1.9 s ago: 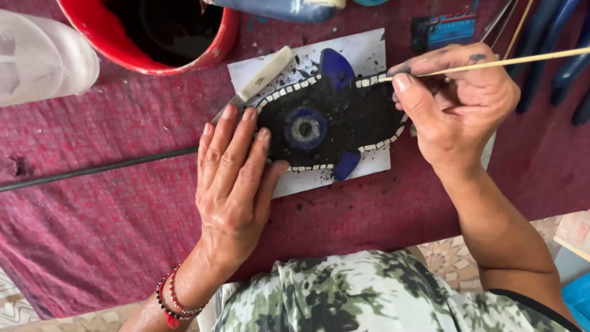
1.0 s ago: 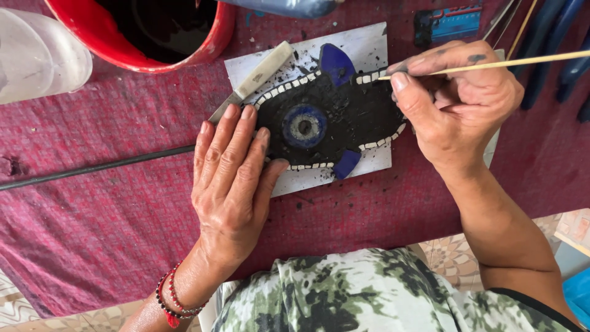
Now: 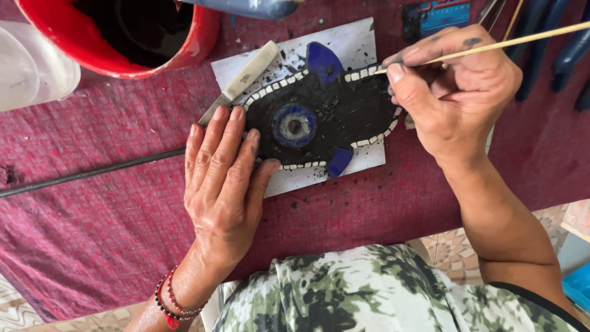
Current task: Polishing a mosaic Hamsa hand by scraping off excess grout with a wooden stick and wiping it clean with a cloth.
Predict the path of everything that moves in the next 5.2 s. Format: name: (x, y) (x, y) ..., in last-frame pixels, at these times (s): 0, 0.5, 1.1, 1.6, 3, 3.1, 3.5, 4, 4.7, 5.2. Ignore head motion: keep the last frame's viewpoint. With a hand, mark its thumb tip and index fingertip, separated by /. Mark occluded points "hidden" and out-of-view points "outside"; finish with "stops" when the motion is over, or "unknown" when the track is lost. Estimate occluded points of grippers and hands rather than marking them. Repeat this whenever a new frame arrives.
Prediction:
thin wooden stick: (482, 49) (483, 51) (483, 51) (484, 52) (489, 42) stops
right hand: (390, 58)/(412, 60) (391, 56)/(414, 60) (391, 57)/(412, 62) (391, 56)/(413, 61) (399, 56)/(422, 58) (398, 55)/(422, 57) (403, 50)/(427, 55) stops

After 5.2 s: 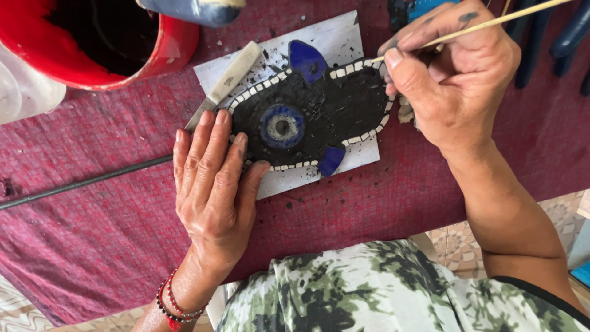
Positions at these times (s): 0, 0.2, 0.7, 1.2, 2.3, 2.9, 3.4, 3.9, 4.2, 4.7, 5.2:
thin wooden stick: (477, 28) (476, 27) (494, 34) (487, 51) (485, 53) (490, 56) (489, 57) (488, 60) (487, 59) (487, 60) (502, 63)
right hand: (389, 43)/(413, 46) (389, 43)/(413, 46) (409, 39)/(435, 45) (396, 47)/(427, 55) (396, 48)/(426, 56) (401, 47)/(428, 56) (401, 47)/(429, 56) (397, 56)/(422, 65) (396, 53)/(421, 64) (394, 51)/(418, 61) (415, 52)/(439, 58)

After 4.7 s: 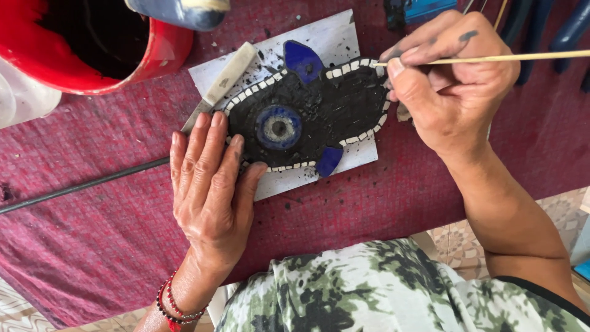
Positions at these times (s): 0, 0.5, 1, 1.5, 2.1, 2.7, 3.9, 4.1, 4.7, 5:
thin wooden stick: (484, 59) (499, 61) (493, 60) (494, 58) (494, 56) (495, 56) (497, 63) stops
right hand: (390, 51)/(414, 60) (411, 52)/(435, 57) (399, 62)/(424, 61) (400, 66)/(425, 67) (399, 62)/(422, 66) (398, 61)/(424, 63) (399, 73)/(422, 77) (407, 71)/(432, 74) (402, 73)/(425, 78) (406, 71)/(431, 76)

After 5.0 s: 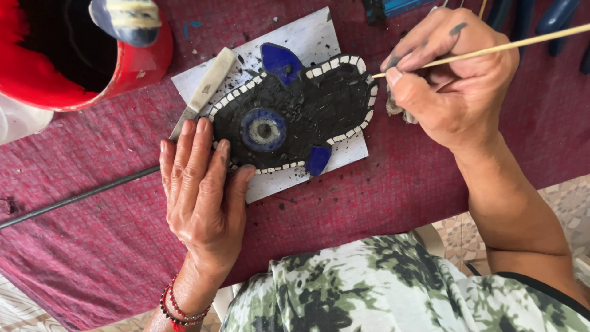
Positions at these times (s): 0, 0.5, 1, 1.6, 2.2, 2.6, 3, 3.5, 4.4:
thin wooden stick: (481, 52) (480, 57) (483, 53) (485, 53) (483, 55) (484, 57) (485, 56) (486, 52) (465, 126)
right hand: (385, 65)/(411, 69) (383, 63)/(406, 72) (385, 66)/(409, 70) (389, 65)/(411, 68) (385, 71)/(408, 73) (384, 77)/(407, 80) (385, 75)/(407, 80) (388, 69)/(409, 71) (418, 84)/(434, 75)

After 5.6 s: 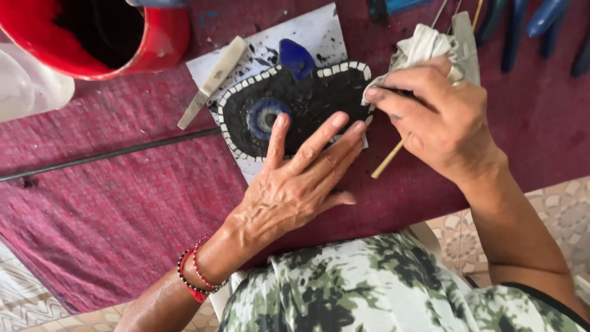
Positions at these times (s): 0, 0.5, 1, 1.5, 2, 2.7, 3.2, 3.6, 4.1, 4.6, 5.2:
thin wooden stick: (403, 143) (409, 127) (413, 142) (403, 167) (396, 167) (403, 171) (380, 171) (376, 175) (474, 176) (436, 156) (432, 156)
crumpled off-white cloth: (420, 53) (425, 49) (431, 52) (423, 71) (418, 75) (419, 75) (414, 83) (415, 86) (418, 70) stops
left hand: (358, 192)/(360, 140) (354, 193)/(356, 135) (354, 193)/(356, 137) (349, 198)/(344, 146) (299, 147)/(223, 86) (306, 150)/(216, 84) (303, 147)/(217, 84) (304, 145)/(216, 84) (334, 184)/(316, 148) (336, 194)/(336, 170) (335, 192)/(335, 168)
right hand: (377, 89)/(368, 86) (387, 77)/(395, 73) (391, 95)/(392, 88) (374, 126)/(374, 117) (364, 121)/(362, 122) (383, 123)/(382, 119) (358, 123)/(362, 118) (354, 126)/(360, 122) (551, 176)/(454, 167) (395, 128)/(418, 142) (391, 128)/(417, 141)

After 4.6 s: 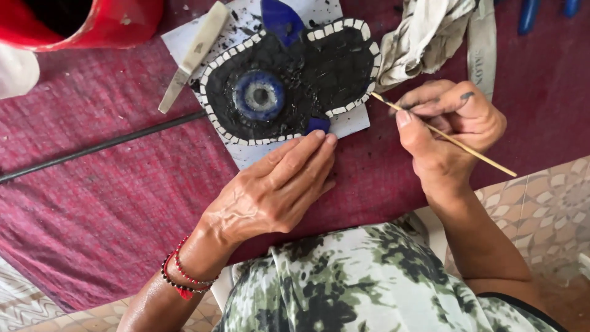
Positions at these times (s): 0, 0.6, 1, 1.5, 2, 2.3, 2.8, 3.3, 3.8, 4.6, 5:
thin wooden stick: (443, 135) (440, 134) (439, 135) (437, 147) (471, 86) (466, 82) (468, 94) (468, 100) stops
left hand: (334, 179)/(334, 154) (333, 178)/(332, 152) (332, 178)/(329, 154) (366, 182)/(362, 136) (380, 189)/(368, 129) stops
right hand: (398, 105)/(424, 120) (394, 105)/(423, 119) (392, 106)/(415, 118) (396, 105)/(426, 117) (396, 85)/(443, 76) (393, 81)/(436, 80) (396, 84)/(433, 91) (393, 86)/(427, 94) (398, 83)/(431, 92) stops

